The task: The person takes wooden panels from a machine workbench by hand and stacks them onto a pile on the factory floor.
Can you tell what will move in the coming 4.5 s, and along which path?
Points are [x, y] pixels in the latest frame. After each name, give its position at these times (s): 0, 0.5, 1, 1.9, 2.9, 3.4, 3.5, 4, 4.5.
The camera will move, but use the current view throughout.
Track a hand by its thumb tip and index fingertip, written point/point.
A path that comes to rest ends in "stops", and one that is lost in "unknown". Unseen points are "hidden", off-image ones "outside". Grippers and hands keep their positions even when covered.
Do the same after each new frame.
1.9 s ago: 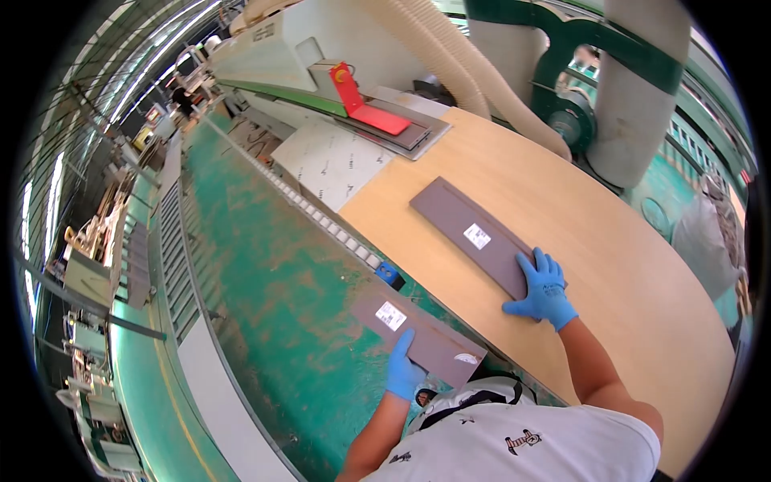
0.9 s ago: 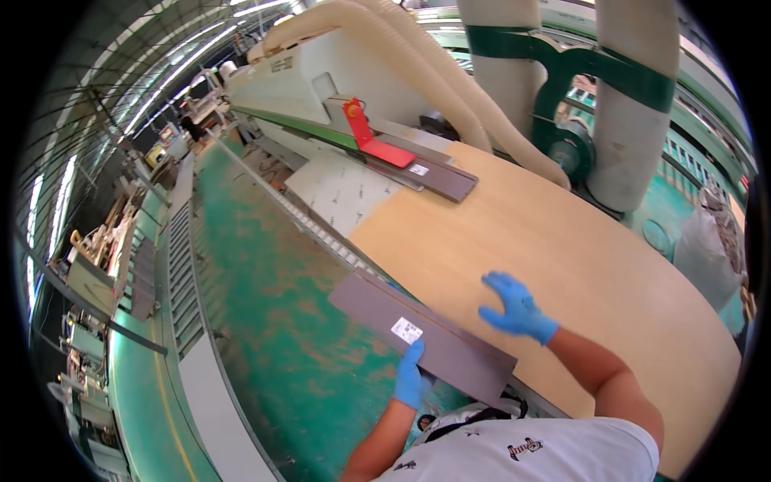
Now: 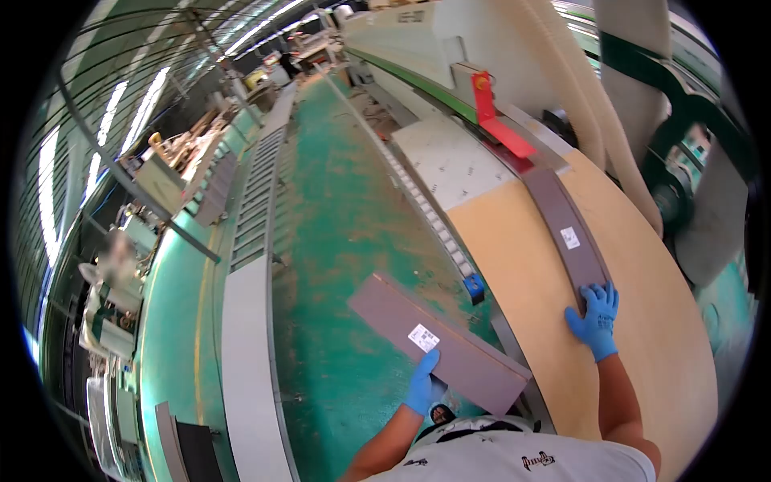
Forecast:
grooved grey-brown panel with label: [438, 342] [472, 338] [471, 310] [520, 362] [505, 389] [475, 414] [486, 392] hidden hidden
grooved grey-brown panel with label: [567, 231] [574, 315] [494, 341] [478, 335] [478, 351] [468, 378] [490, 343] outside hidden
grooved grey-brown panel with label: hidden hidden hidden [537, 164] [609, 343] [564, 456] [576, 442] outside outside
left hand: [433, 354]/[442, 343] [465, 348]/[476, 342] [489, 330]/[508, 331] [446, 341]/[460, 335] [437, 348]/[449, 337] [447, 343]/[474, 339] [459, 319]/[486, 318] outside unknown
right hand: [573, 312]/[588, 285] [570, 373]/[605, 334] [511, 397]/[545, 356] [561, 292]/[577, 262] [554, 418]/[595, 381] [525, 477]/[556, 457] [521, 479]/[555, 459] outside outside

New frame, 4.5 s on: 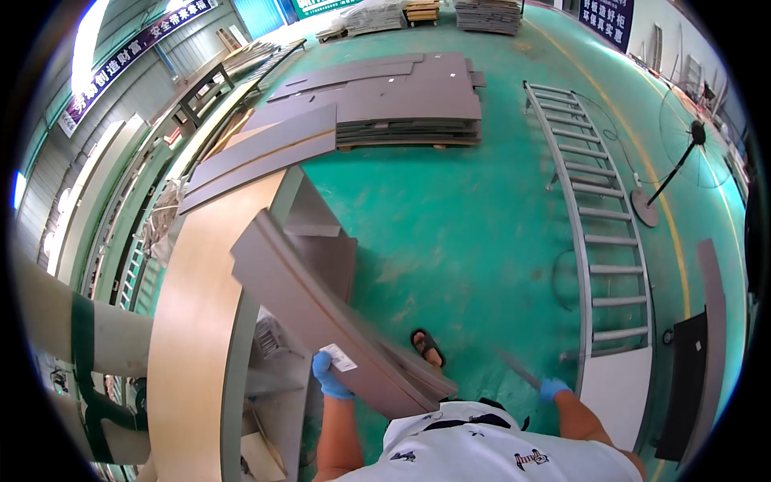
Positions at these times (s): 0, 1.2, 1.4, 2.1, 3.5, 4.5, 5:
grooved grey-brown panel with label: hidden [446, 88] [426, 75] [345, 82] [307, 108] [314, 104] [317, 100]
grooved grey-brown panel with label: [331, 328] [401, 66] [386, 66] [322, 80] [289, 102] [297, 99] [296, 96]
grooved grey-brown panel with label: [525, 372] [503, 154] [476, 110] [389, 42] [318, 81] [328, 83] [327, 85]
left hand: [319, 358]/[336, 328] [395, 77]/[402, 78] [381, 75]/[387, 75] [317, 89]/[320, 90] [283, 104]/[286, 106] [290, 100]/[294, 102] [293, 99]/[297, 102]
right hand: [539, 398]/[542, 389] [514, 171]/[516, 170] [494, 125]/[494, 124] [405, 44]/[405, 42] [336, 82]/[328, 82] [330, 90]/[333, 88] [313, 86]/[316, 90]

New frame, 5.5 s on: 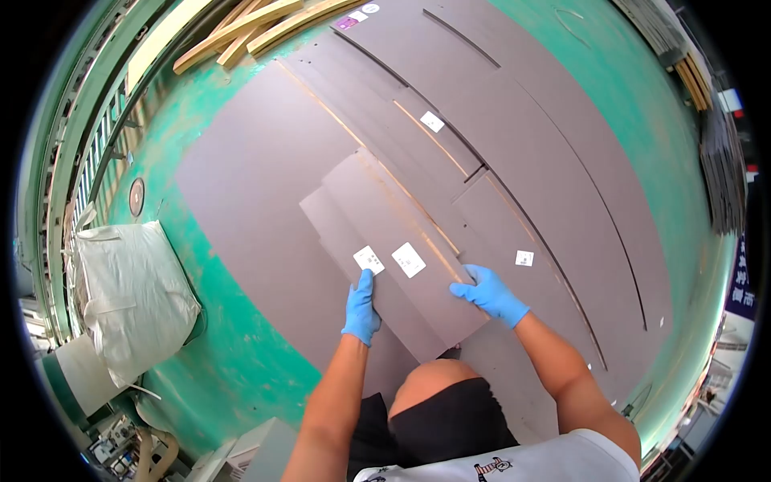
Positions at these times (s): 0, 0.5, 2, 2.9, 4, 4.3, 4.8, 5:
short narrow grey-brown panel with label and white mark: hidden hidden [349, 269] [408, 147] [342, 58] [336, 50] stops
grooved grey-brown panel with label: [352, 253] [349, 262] [379, 245] [373, 201] stops
grooved grey-brown panel with label: [406, 251] [438, 147] [409, 128] stops
left hand: [367, 270]/[368, 269] [341, 263]/[341, 264] [348, 257]/[346, 261] [303, 183]/[283, 180] [300, 190]/[275, 179] [301, 191]/[277, 180] unknown
right hand: [453, 286]/[453, 274] [474, 170]/[474, 159] [403, 256]/[403, 244] [431, 162]/[436, 152] [353, 60]/[363, 50] [340, 62]/[342, 47] [335, 57]/[332, 44] [333, 58]/[332, 41]

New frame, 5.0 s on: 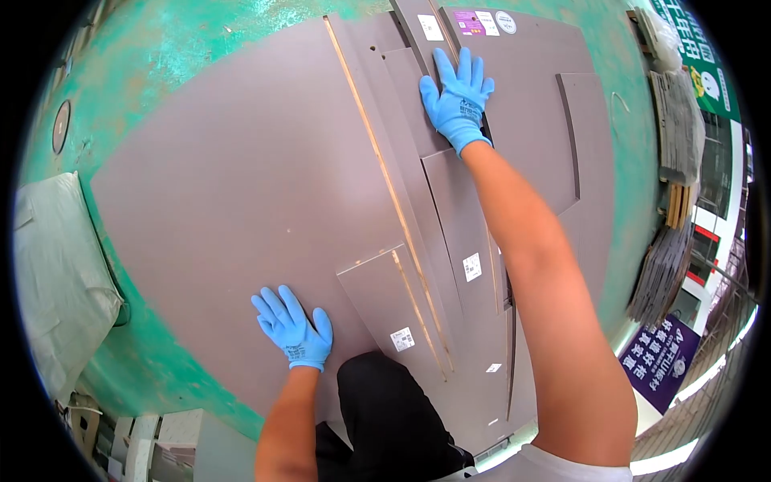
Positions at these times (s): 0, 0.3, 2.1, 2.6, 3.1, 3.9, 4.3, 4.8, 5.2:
short narrow grey-brown panel with label and white mark: [436, 63] [436, 58] hidden [447, 79] [446, 81] [442, 64] [447, 71] [419, 74] [499, 87]

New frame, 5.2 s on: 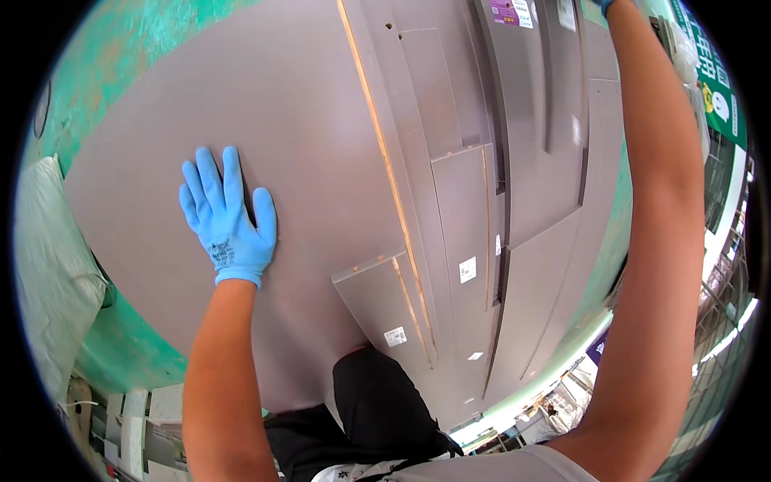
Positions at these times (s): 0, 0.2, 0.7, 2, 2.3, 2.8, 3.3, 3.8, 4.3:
short narrow grey-brown panel with label and white mark: [524, 88] [551, 99] [549, 99] [549, 99] [547, 98] [462, 54] [455, 57] [468, 90] [471, 121]

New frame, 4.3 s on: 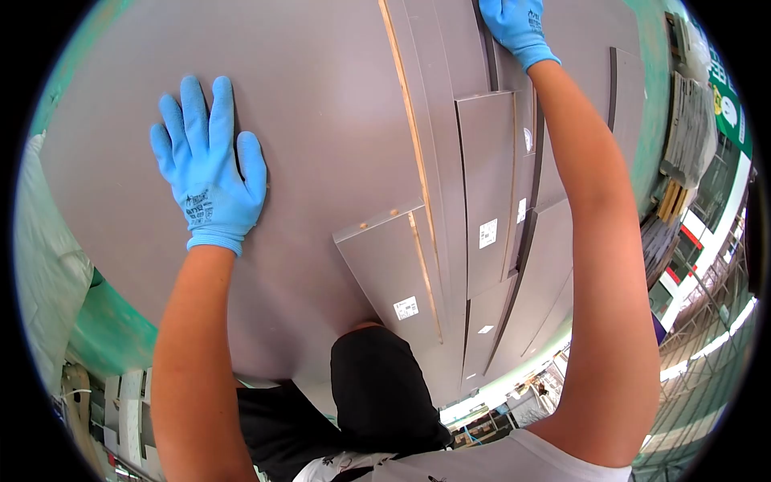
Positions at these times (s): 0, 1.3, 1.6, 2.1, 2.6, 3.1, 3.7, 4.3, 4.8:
short narrow grey-brown panel with label and white mark: [511, 67] [515, 44] [515, 44] [515, 44] [515, 44] [515, 44] [515, 44] [515, 44] hidden
grooved grey-brown panel with label: [393, 281] [393, 281] [393, 281] [393, 281] [396, 275] [397, 278] [399, 279] [409, 269] [416, 267]
grooved grey-brown panel with label: [488, 199] [510, 153] [508, 149] [509, 187] [510, 194] stops
left hand: [241, 134]/[223, 78] [243, 137]/[222, 80] [245, 135]/[226, 79] [246, 136]/[226, 80] [247, 138]/[225, 80] [206, 177]/[167, 128] [217, 329]/[218, 313] [231, 324]/[226, 307] [266, 359]/[258, 344]
right hand: outside [498, 113]/[526, 77] [502, 122]/[521, 88] [488, 231]/[514, 200] [390, 306]/[430, 271] [400, 300]/[429, 276] [400, 296]/[429, 274] [419, 290]/[448, 267] [416, 285]/[446, 263]

